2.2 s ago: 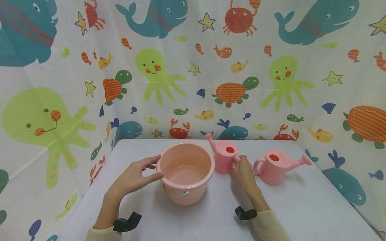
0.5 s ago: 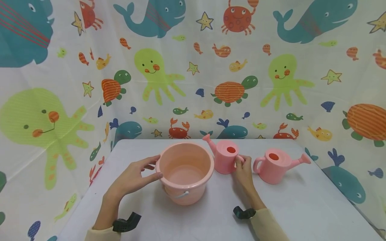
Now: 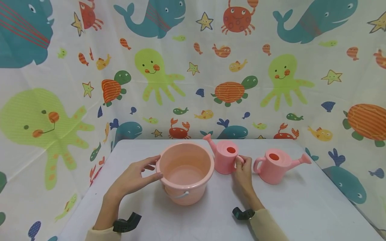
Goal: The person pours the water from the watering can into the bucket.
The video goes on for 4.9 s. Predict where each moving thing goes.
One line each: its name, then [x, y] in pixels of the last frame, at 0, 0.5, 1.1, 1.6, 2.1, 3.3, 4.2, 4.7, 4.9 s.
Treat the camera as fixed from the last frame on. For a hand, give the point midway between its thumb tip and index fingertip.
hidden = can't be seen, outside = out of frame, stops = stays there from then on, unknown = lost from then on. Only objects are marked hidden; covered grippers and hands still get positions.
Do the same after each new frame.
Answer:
pink watering can: [227, 157] [227, 157] [229, 154] [231, 150] [232, 148] [235, 151] [234, 155] stops
right hand: [234, 158] [236, 158] [240, 152] [243, 146] [246, 143] [249, 142] [247, 144] stops

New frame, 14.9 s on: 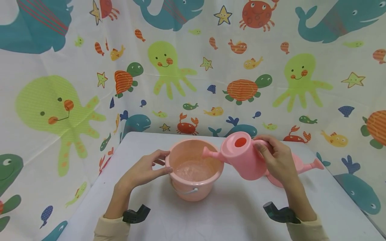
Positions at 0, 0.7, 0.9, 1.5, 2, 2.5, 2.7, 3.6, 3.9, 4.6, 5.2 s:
right hand: [253, 142] [252, 142] [252, 142] [250, 141] [249, 142] [249, 142] [249, 141] [247, 140] stops

